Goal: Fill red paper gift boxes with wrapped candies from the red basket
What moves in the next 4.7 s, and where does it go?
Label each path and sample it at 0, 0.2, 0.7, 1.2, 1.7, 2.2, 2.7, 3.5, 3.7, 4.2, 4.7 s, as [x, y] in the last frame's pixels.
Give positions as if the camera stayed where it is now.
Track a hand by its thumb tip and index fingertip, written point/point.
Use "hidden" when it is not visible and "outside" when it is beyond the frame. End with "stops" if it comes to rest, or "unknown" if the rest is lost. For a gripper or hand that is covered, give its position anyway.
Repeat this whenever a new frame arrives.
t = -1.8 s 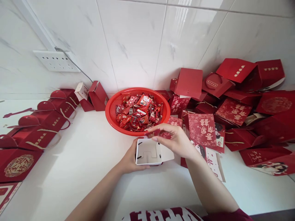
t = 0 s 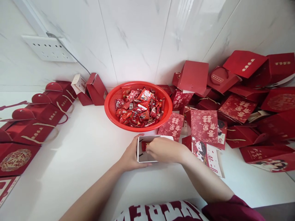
red candy with white round emblem: hidden hidden hidden [153, 122] [157, 136] [155, 141] [150, 155] stops
right hand: [152, 153]/[155, 156] [151, 134]/[153, 140] [138, 109]/[139, 104] [160, 118]/[163, 120] [164, 129]/[165, 133] [162, 135]/[161, 138] [157, 149]/[156, 154] [163, 133]/[156, 136] [165, 114]/[159, 117] [153, 119]/[150, 119] [157, 114]/[153, 115]

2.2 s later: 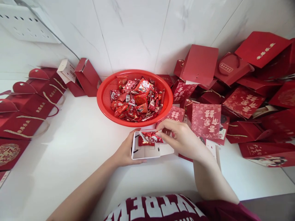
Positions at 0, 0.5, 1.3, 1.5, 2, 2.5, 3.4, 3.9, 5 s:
red paper gift box with red cord: [146, 145] [145, 145] [145, 145] [145, 145] [145, 145] [145, 145] [146, 145] [146, 145] [147, 153]
red candy with white round emblem: [151, 138] [146, 151] [145, 150] [145, 150] [145, 150] [145, 150] hidden hidden hidden
red and white wrapped candy: hidden hidden hidden hidden [147, 110] [145, 111] [142, 147] [141, 146] [144, 150]
left hand: [146, 162]/[141, 130] [146, 163]/[142, 130] [145, 162]/[141, 130] [145, 161]/[140, 129] [144, 163]/[140, 130] [145, 163]/[140, 130] [147, 161]/[141, 130] [147, 160]/[141, 130] [126, 147]/[128, 136]
right hand: [160, 133]/[158, 136] [153, 145]/[152, 150] [161, 130]/[153, 133] [164, 109]/[157, 112] [151, 113]/[147, 113] [154, 108]/[150, 109] [146, 152]/[147, 155] [136, 160]/[144, 155] [162, 170]/[163, 142]

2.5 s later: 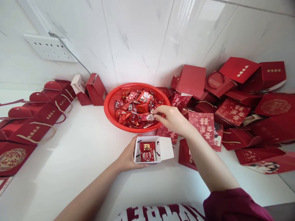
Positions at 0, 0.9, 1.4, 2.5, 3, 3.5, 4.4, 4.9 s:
red paper gift box with red cord: [147, 150] [148, 150] [148, 149] [150, 157] [153, 159] [149, 164] [80, 167] [69, 170]
red and white wrapped candy: [147, 117] [145, 151] [144, 150] [147, 153] hidden hidden hidden hidden
left hand: [148, 166]/[143, 135] [150, 165]/[144, 135] [149, 164]/[144, 135] [130, 151]/[131, 141] [145, 154]/[142, 140] [139, 161]/[147, 152] [95, 161]/[86, 147] [76, 172]/[65, 155]
right hand: [156, 115]/[152, 115] [149, 156]/[149, 160] [139, 162]/[146, 160] [164, 173]/[164, 145] [163, 164]/[161, 148] [157, 158]/[156, 141] [150, 174]/[144, 166] [150, 173]/[145, 166]

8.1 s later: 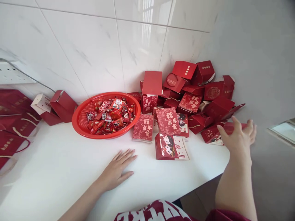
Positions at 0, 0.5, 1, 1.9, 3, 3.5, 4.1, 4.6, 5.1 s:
red paper gift box with tan cord: [199, 123] [200, 123] [180, 132] [131, 156] [129, 168] [127, 162] [128, 161] [126, 161] [125, 160]
right hand: [217, 125]/[230, 118] [209, 118]/[214, 114] unknown

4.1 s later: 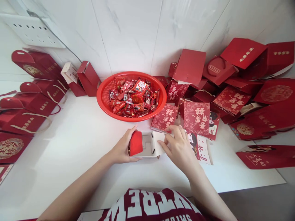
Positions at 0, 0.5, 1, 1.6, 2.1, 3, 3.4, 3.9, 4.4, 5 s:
red candy packet with black lettering: hidden hidden hidden hidden hidden hidden hidden hidden [132, 104] [141, 146]
left hand: [142, 159]/[137, 125] [143, 164]/[144, 131] [133, 144]/[130, 147] [143, 165]/[140, 135] [146, 160]/[140, 129] [145, 166]/[140, 132] [141, 161]/[136, 133] [139, 162]/[137, 133] [140, 164]/[137, 133] [143, 160]/[135, 133]
right hand: [159, 141]/[165, 145] [155, 141]/[155, 148] [155, 141]/[156, 149] [146, 163]/[151, 126] [148, 165]/[157, 127] [144, 162]/[158, 123] [147, 162]/[151, 127] [133, 101]/[131, 102] [136, 106]/[137, 103] [148, 143]/[143, 145]

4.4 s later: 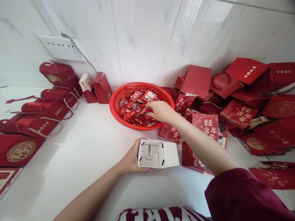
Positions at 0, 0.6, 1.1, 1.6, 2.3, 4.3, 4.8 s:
red paper gift box with tan cord: [151, 153] [155, 155] [152, 153] [150, 151] [147, 148] [150, 149] [151, 149]
red candy packet with black lettering: [144, 111] [155, 154] [149, 157] [144, 160] [148, 157] stops
small red wrapped candy: hidden hidden hidden hidden [153, 107] [145, 146] [145, 147]
left hand: [153, 173]/[149, 141] [154, 169]/[148, 140] [153, 169]/[147, 139] [152, 167]/[146, 138] [148, 164]/[144, 136] [153, 165]/[147, 137] [155, 165]/[147, 137]
right hand: [148, 114]/[148, 111] [162, 151]/[157, 153] [153, 151]/[149, 152] [152, 163]/[147, 162] [156, 109]/[153, 112] [152, 150]/[149, 148] [148, 146]/[148, 148]

